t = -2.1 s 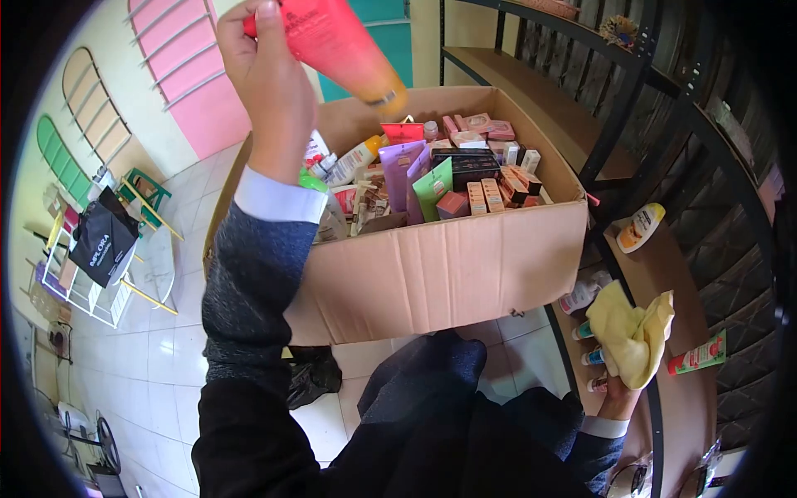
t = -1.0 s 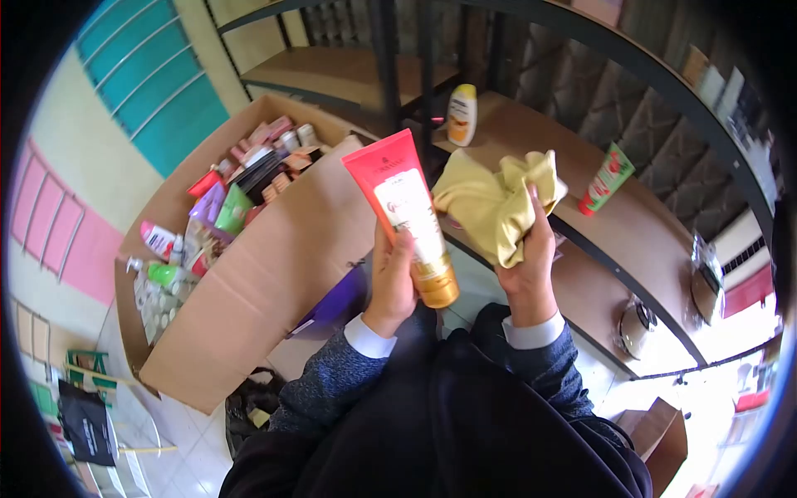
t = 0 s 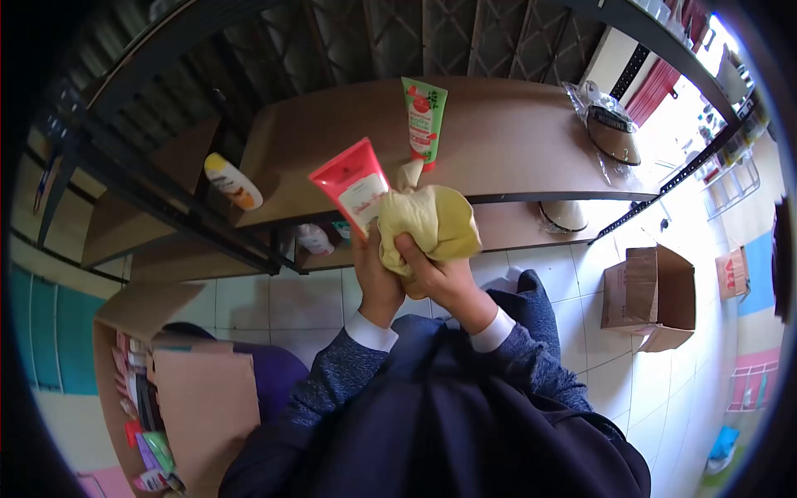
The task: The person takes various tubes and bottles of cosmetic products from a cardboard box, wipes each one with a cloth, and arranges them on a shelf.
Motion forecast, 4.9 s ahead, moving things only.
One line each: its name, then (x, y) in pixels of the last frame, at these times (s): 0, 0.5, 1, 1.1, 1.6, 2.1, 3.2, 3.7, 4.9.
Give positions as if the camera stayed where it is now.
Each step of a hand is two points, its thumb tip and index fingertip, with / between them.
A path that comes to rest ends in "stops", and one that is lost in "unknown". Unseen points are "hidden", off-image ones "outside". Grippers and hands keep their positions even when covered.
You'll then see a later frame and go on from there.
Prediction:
yellow cloth: (426, 224) (456, 258) (495, 304) (512, 310) (485, 261) (470, 249) (401, 323) (303, 383) (423, 336)
red tube with gold cap: (361, 193) (410, 173) (494, 251) (504, 254) (477, 231) (456, 225) hidden hidden (456, 221)
red tube with gold cap: (133, 433) (133, 433) (133, 433) (133, 433) (133, 433) (133, 433) (133, 433) outside (362, 311)
left hand: (368, 224)/(384, 201) (393, 191)/(414, 180) (460, 257)/(468, 245) (477, 264)/(476, 253) (470, 285)/(445, 264) (376, 348)/(337, 339) (121, 439)/(126, 438) unknown
right hand: (401, 243)/(406, 217) (450, 271)/(464, 224) (498, 304)/(485, 278) (512, 280)/(486, 286) (470, 249)/(470, 240) (453, 238)/(451, 228) (392, 281)/(372, 284) (370, 371)/(284, 324) (426, 362)/(419, 344)

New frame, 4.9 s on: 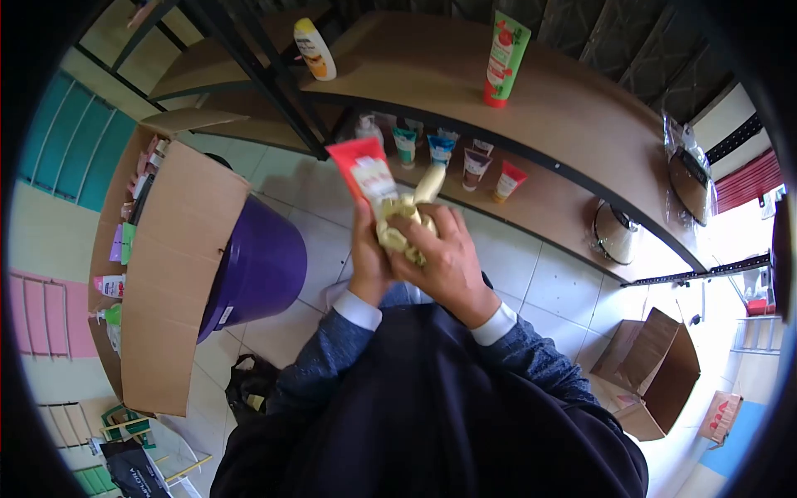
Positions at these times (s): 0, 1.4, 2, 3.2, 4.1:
yellow cloth: (408, 222) (495, 279) hidden (512, 253) (198, 250)
red tube with gold cap: (367, 178) (505, 239) hidden (516, 159) (516, 159)
green tube with red cap: (127, 240) hidden hidden (127, 245) (152, 230)
left hand: (354, 201)/(392, 188) (490, 253)/(486, 234) (393, 263)/(389, 257) (132, 256)/(125, 261) (57, 212)/(70, 227)
right hand: (399, 252)/(400, 225) (490, 256)/(488, 248) (541, 162)/(543, 160) (523, 227)/(509, 227) (204, 301)/(190, 285)

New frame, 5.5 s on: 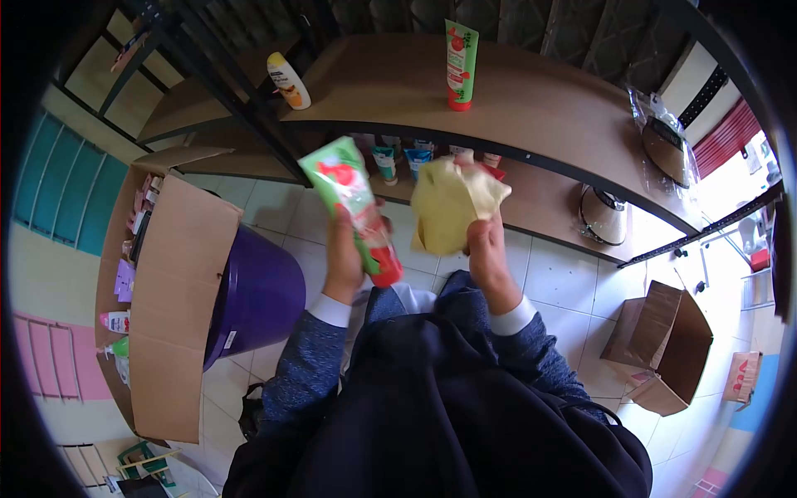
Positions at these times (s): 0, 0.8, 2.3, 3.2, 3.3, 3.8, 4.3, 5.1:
yellow cloth: (453, 204) (485, 305) (529, 259) (228, 200) (99, 226) (181, 287) (290, 291) (330, 263)
green tube with red cap: (352, 212) (441, 252) (567, 204) stops
purple body scrub tube: (127, 280) (127, 280) (127, 280) (80, 286) (65, 271) (118, 289) (164, 265) (291, 219)
left hand: (334, 206)/(367, 197) (448, 223)/(459, 219) (227, 227)/(212, 212) (58, 274)/(60, 280) (57, 264)/(59, 282) (96, 276)/(112, 287) (167, 251)/(142, 249) (279, 239)/(313, 212)
right hand: (460, 208)/(452, 179) (470, 277)/(464, 266) (547, 241)/(529, 239) (227, 197)/(235, 134) (109, 239)/(91, 187) (201, 307)/(169, 300) (274, 289)/(274, 260) (348, 284)/(322, 251)

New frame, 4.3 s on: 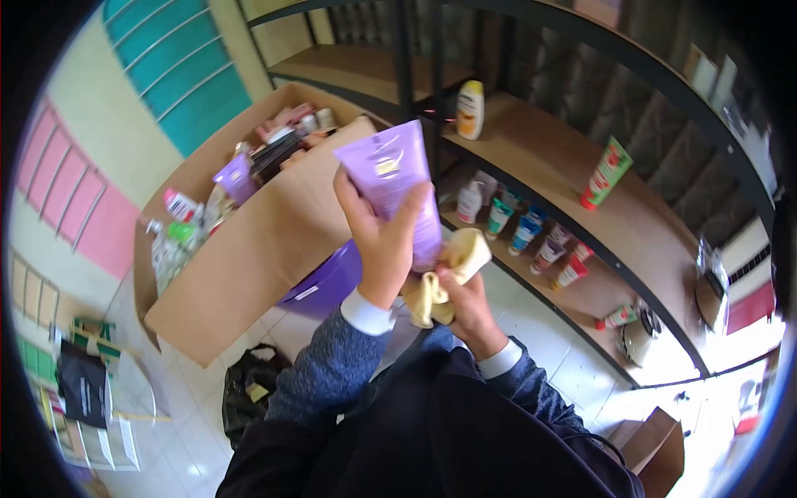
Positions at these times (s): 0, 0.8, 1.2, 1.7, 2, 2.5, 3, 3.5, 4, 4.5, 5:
yellow cloth: (443, 279) (491, 274) (554, 345) (594, 337) (590, 317) (594, 333) (541, 283) (497, 251) (407, 206) (484, 164) (489, 277)
purple body scrub tube: (398, 189) (469, 224) (535, 293) (595, 309) (591, 291) stops
purple body scrub tube: (235, 178) (235, 178) (235, 178) (235, 178) (235, 178) (235, 178) (235, 178) (210, 154) (376, 171) (441, 219) (428, 185)
left hand: (425, 182)/(370, 159) (457, 233)/(479, 229) (535, 284)/(534, 276) (546, 329)/(548, 304) (498, 315)/(491, 288) (491, 278)/(491, 245) (220, 150)/(217, 135) (197, 136)/(194, 140) (393, 108)/(377, 123) (395, 168)/(433, 147) (360, 129)/(401, 114)
right hand: (435, 270)/(438, 247) (491, 297)/(494, 261) (553, 335)/(554, 323) (603, 309)/(604, 305) (597, 290)/(599, 287) (596, 305)/(603, 301) (566, 276)/(550, 265) (525, 234)/(505, 225) (380, 216)/(412, 151) (473, 179)/(487, 131) (476, 303)/(481, 265)

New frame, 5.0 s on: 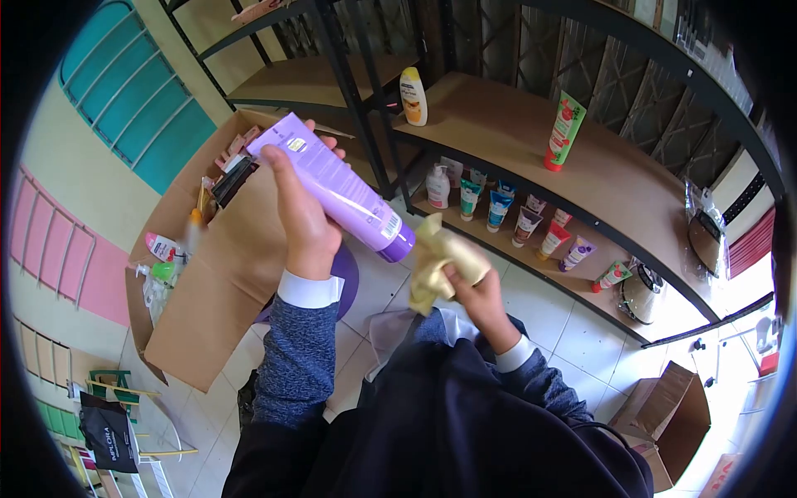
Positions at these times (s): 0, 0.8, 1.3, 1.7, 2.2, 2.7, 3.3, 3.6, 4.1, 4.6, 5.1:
yellow cloth: (441, 261) (468, 194) (431, 250) (487, 263) (445, 262) (501, 189) (504, 318) (555, 328) (536, 322) (481, 293) (422, 309)
purple body scrub tube: (331, 187) (422, 241) (369, 211) (387, 218) (419, 204) (453, 250) (471, 237) (527, 300) (526, 317) (624, 281) hidden
left hand: (262, 151)/(309, 124) (380, 222)/(430, 206) (324, 221)/(378, 197) (320, 213)/(374, 183) (386, 207)/(443, 208) (415, 217)/(467, 225) (476, 226)/(478, 221) (538, 293)/(542, 291) (543, 321)/(539, 315) (468, 274)/(478, 286) (402, 300)/(416, 303)
right hand: (434, 289)/(428, 251) (456, 217)/(479, 174) (434, 289)/(428, 266) (524, 256)/(493, 240) (448, 272)/(444, 253) (504, 189)/(517, 170) (498, 311)/(500, 270) (552, 299)/(567, 275) (551, 308)/(555, 298) (642, 289)/(641, 289) (614, 241)/(623, 237)

